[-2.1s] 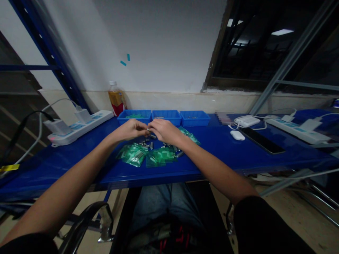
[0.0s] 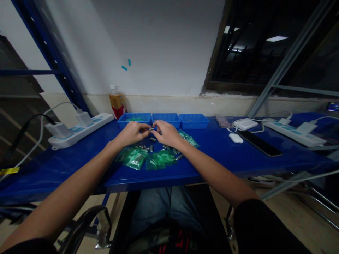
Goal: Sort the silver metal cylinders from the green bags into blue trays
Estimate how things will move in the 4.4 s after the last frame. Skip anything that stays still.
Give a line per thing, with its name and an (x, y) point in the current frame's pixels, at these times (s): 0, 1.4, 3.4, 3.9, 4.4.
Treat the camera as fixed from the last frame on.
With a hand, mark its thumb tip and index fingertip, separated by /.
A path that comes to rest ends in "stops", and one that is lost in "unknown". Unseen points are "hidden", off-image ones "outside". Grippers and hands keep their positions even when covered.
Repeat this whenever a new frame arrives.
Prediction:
silver metal cylinder: (151, 129) (154, 125) (158, 121) stops
right hand: (153, 131)/(153, 129) (155, 125)/(156, 129) (158, 123)/(160, 125) (158, 122)/(160, 125) (159, 121)/(160, 129)

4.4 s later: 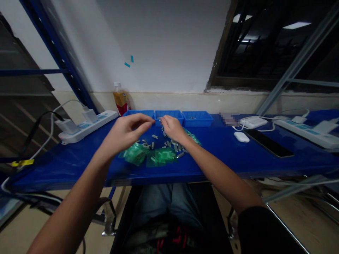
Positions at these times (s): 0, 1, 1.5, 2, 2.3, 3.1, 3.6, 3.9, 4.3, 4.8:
left hand: (151, 126)/(152, 123) (156, 128)/(155, 130) (148, 137)/(147, 136) (162, 124)/(159, 119) (161, 123)/(161, 122) (161, 120)/(157, 128) (161, 124)/(161, 121) (159, 120)/(157, 125) (160, 124)/(160, 120) (158, 119)/(156, 126)
right hand: (161, 119)/(161, 127) (163, 118)/(162, 120) (175, 116)/(178, 119) (161, 126)/(162, 126) (162, 124)/(162, 125) (163, 123)/(160, 122) (163, 119)/(164, 126) (161, 124)/(160, 120) (163, 118)/(164, 125) (161, 122)/(159, 119)

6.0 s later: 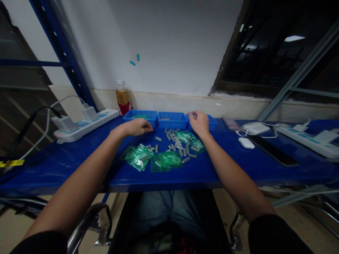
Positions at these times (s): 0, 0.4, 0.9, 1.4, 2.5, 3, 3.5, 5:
left hand: (150, 133)/(152, 133) (166, 123)/(164, 117) (165, 124)/(165, 117) (164, 124)/(165, 122) (164, 124)/(166, 123) (163, 121)/(163, 124) (166, 126)/(167, 121) (160, 129)/(163, 128)
right hand: (189, 113)/(189, 116) (168, 122)/(165, 117) (167, 122)/(166, 124) (168, 123)/(164, 124) (167, 122)/(166, 126) (166, 125)/(165, 119) (168, 119)/(168, 126) (192, 115)/(189, 117)

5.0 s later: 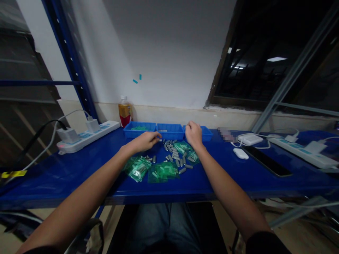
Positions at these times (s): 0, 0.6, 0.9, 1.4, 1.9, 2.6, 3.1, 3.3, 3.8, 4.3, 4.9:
silver metal cylinder: hidden (163, 132) (163, 132) (173, 129) (164, 133) (161, 132) stops
silver metal cylinder: hidden hidden hidden hidden hidden (163, 141) (165, 142) (164, 139) (164, 138) (173, 133) (170, 134)
green plastic bag of cylinders: (138, 168) (138, 168) (138, 168) (138, 168) (138, 168) (138, 168) (138, 168) (138, 168) (138, 168) (139, 166) (149, 162)
green plastic bag of cylinders: (163, 172) (163, 172) (163, 172) (163, 172) (163, 172) (163, 172) (163, 172) (163, 172) (163, 172) (165, 172) (169, 169)
left hand: (158, 141)/(161, 140) (163, 135)/(162, 134) (162, 133)/(161, 138) (162, 147)/(170, 145) (163, 147)/(168, 145) (161, 139)/(161, 141) (164, 138)/(162, 141) (164, 138)/(165, 137) (163, 133)/(163, 141) (157, 182)/(157, 154) (172, 135)/(173, 131)
right hand: (188, 127)/(186, 130) (165, 134)/(163, 136) (162, 137)/(162, 132) (174, 128)/(175, 128) (166, 135)/(167, 133) (164, 127)/(164, 128) (165, 143)/(163, 142) (166, 138)/(165, 141) (165, 139)/(164, 139) (175, 131)/(173, 138) (174, 131)/(174, 139)

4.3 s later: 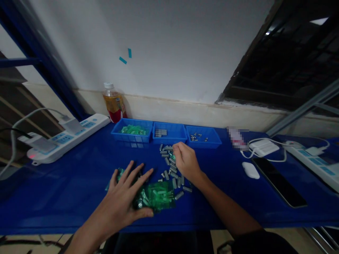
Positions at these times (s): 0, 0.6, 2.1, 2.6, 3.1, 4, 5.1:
silver metal cylinder: (171, 148) (168, 149) (161, 137) (157, 136) stops
silver metal cylinder: hidden hidden hidden hidden (167, 156) (185, 139) (163, 151)
green plastic bag of cylinders: (127, 189) (140, 181) stops
green plastic bag of cylinders: (158, 196) (163, 189) stops
left hand: (148, 211)/(150, 172) (170, 154)/(171, 145) (152, 161)/(155, 157) (153, 156)/(155, 160) (152, 157)/(153, 159) (159, 166)/(156, 162) (161, 154)/(165, 153)
right hand: (174, 146)/(171, 154) (173, 145)/(172, 155) (165, 138)/(166, 134) (164, 134)/(164, 136) (170, 153)/(169, 156) (186, 140)/(185, 141) (167, 154)/(163, 154)

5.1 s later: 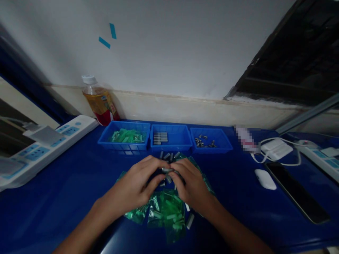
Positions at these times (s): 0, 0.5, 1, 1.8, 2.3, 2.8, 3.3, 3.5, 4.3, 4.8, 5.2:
silver metal cylinder: (166, 170) (169, 167) (168, 171) (174, 153) (164, 141) stops
small silver metal cap: hidden hidden hidden hidden hidden (157, 159) (171, 168) (172, 168) (179, 166) (210, 141) (211, 143)
left hand: (164, 174)/(169, 172) (165, 175)/(171, 166) (166, 170)/(163, 179) (168, 170)/(166, 170) (162, 180)/(163, 177) (159, 162)/(160, 159) (172, 171)/(172, 167) (172, 172)/(172, 169) (158, 168)/(158, 168) (146, 182)/(150, 173) (146, 171)/(150, 171)
right hand: (172, 174)/(167, 172) (174, 170)/(170, 168) (172, 175)/(168, 171) (177, 155)/(173, 152) (166, 145)/(167, 145) (171, 154)/(172, 154) (177, 170)/(174, 173) (176, 173)/(173, 171) (181, 168)/(181, 174) (214, 144)/(211, 142) (216, 142)/(215, 140)

